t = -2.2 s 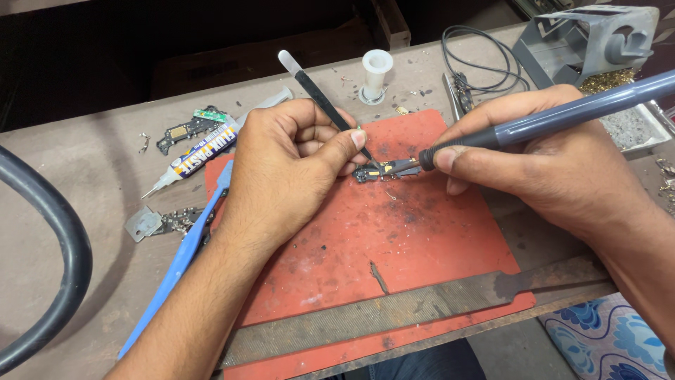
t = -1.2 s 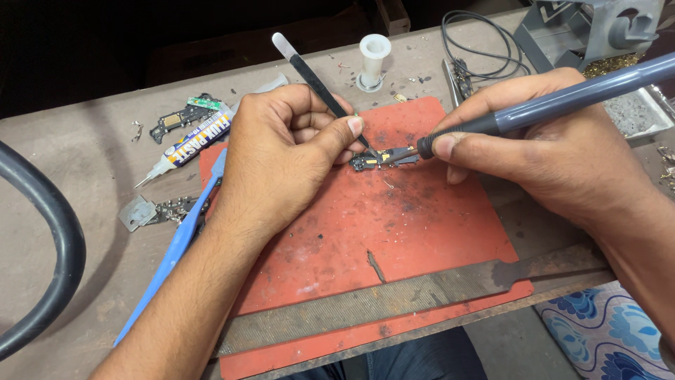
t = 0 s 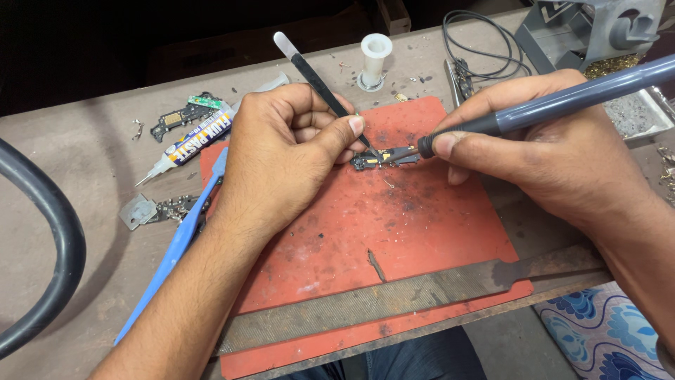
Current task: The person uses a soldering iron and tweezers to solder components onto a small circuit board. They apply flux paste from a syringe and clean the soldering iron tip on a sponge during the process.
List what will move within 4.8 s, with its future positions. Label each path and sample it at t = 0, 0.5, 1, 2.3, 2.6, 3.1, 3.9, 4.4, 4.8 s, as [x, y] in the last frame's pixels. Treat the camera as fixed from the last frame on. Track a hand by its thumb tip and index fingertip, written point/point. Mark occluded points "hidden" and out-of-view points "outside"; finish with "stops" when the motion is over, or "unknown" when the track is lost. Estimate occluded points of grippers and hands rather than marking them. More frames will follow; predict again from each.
blue soldering iron: [545, 108] [546, 107] [558, 101] [555, 102] [555, 102] [556, 103] [556, 103] [556, 103] [565, 103]
right hand: [445, 144]/[439, 137] [448, 146]/[440, 138] [459, 139]/[451, 135] [455, 138]/[448, 136] [456, 137]/[448, 135] [459, 138]/[449, 139] [456, 139]/[449, 137] [456, 135]/[447, 137] [465, 136]/[456, 135]

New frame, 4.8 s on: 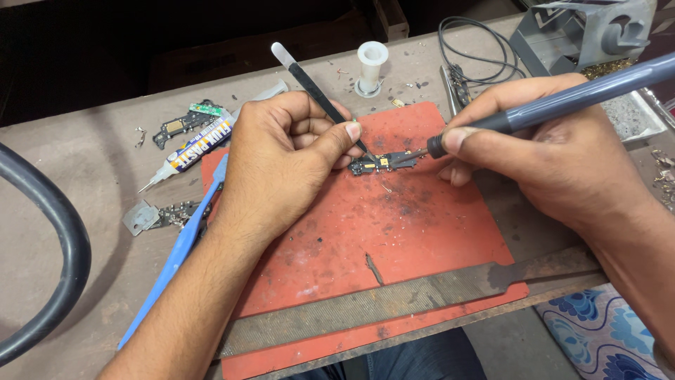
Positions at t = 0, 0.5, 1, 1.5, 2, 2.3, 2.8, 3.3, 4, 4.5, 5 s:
blue soldering iron: [555, 107] [618, 114] [660, 82] outside outside outside outside outside outside outside outside
black tweezers with silver end: [319, 98] [317, 95] [343, 64] outside outside outside outside outside [630, 3] [638, 0] [636, 1]
left hand: [353, 126]/[348, 129] [355, 124]/[349, 123] [374, 104]/[374, 81] [554, 8]/outside [591, 26]/[599, 5] [588, 27]/[593, 13] [592, 24]/[597, 13] [591, 26]/[600, 14] [586, 30]/[598, 10] [586, 28]/[596, 9] [584, 33]/[593, 14]
right hand: [459, 139]/[450, 138] [501, 117]/[494, 96] [565, 88]/[544, 87] outside [664, 59]/[673, 48] [668, 57]/outside [673, 67]/[667, 64] [667, 60]/[667, 58] [667, 64]/[670, 53] [658, 68]/[656, 60] [668, 65]/[667, 57]

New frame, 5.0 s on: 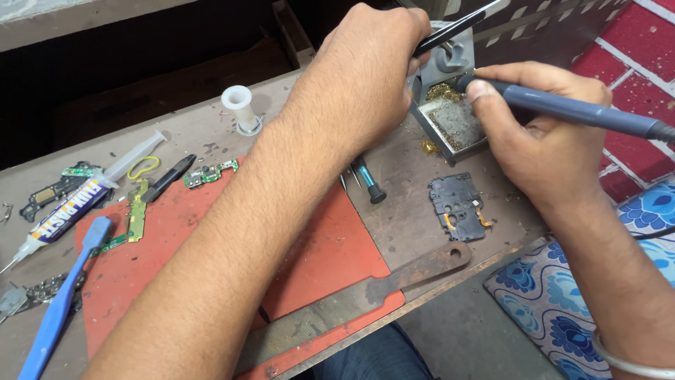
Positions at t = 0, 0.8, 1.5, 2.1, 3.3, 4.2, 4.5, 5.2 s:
blue soldering iron: [548, 104] [575, 106] [537, 112] [395, 59] [383, 74] stops
black tweezers with silver end: [445, 34] [447, 38] [221, 24] [204, 52] [225, 91] [231, 95] stops
white plastic solder spool: [243, 110] [243, 110] [243, 110] [243, 110] [239, 130] stops
left hand: [415, 63]/[418, 46] [416, 65]/[421, 45] [237, 65]/[244, 44] [217, 113]/[205, 83] [238, 113]/[234, 89] stops
right hand: [478, 86]/[478, 78] [496, 87]/[492, 91] [514, 68]/[476, 94] [309, 80]/[317, 87] [317, 94]/[339, 114] stops

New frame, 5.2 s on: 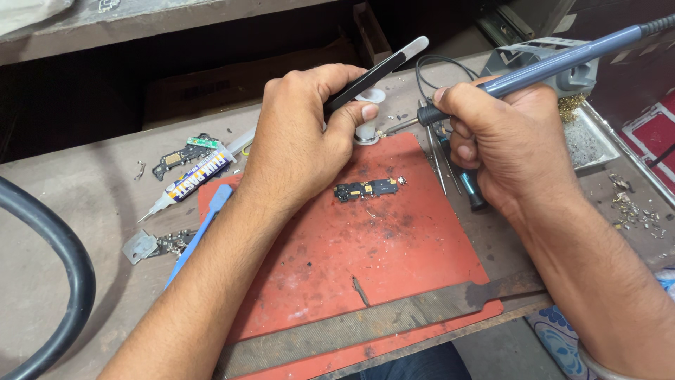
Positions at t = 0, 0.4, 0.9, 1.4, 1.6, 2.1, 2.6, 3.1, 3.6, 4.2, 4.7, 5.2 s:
blue soldering iron: [523, 78] [521, 78] [519, 78] [537, 78] [539, 78] [554, 134] [526, 167] [503, 175] [500, 177] [498, 178] [499, 177] [481, 135]
black tweezers with silver end: [364, 82] [364, 83] [364, 84] [342, 91] [337, 76] [307, 86] [313, 127] [313, 131] [311, 133] [309, 134] [303, 133] [301, 134]
white plastic solder spool: [367, 118] [367, 119] [368, 119] [348, 108] stops
left hand: [369, 103]/[371, 80] [369, 103]/[370, 80] [370, 104]/[372, 81] [352, 111]/[346, 73] [353, 96]/[336, 40] [324, 116]/[326, 101] [327, 150]/[328, 141] [326, 154]/[327, 146] [325, 152]/[326, 146] [324, 152]/[325, 146] [321, 150]/[322, 143] [318, 150]/[320, 142]
right hand: [444, 92]/[466, 113] [442, 93]/[464, 114] [442, 95]/[461, 116] [454, 85]/[464, 101] [453, 87]/[464, 103] [451, 144]/[443, 130] [428, 185]/[425, 180] [405, 195]/[402, 182] [403, 193]/[397, 179] [404, 196]/[401, 182] [406, 193]/[401, 182] [407, 173]/[395, 164]

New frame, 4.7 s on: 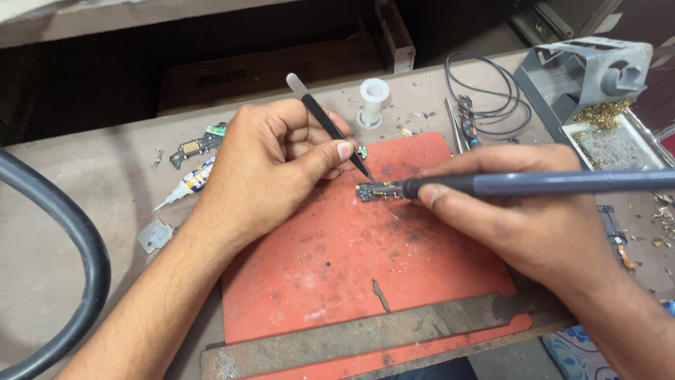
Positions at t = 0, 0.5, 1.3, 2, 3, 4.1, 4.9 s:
blue soldering iron: [536, 183] [519, 137] [521, 137] [521, 136] [522, 135] [519, 140] [517, 140]
right hand: [433, 194]/[428, 182] [435, 173]/[422, 164] [438, 174]/[426, 164] [439, 172]/[427, 163] [439, 175]/[428, 169] stops

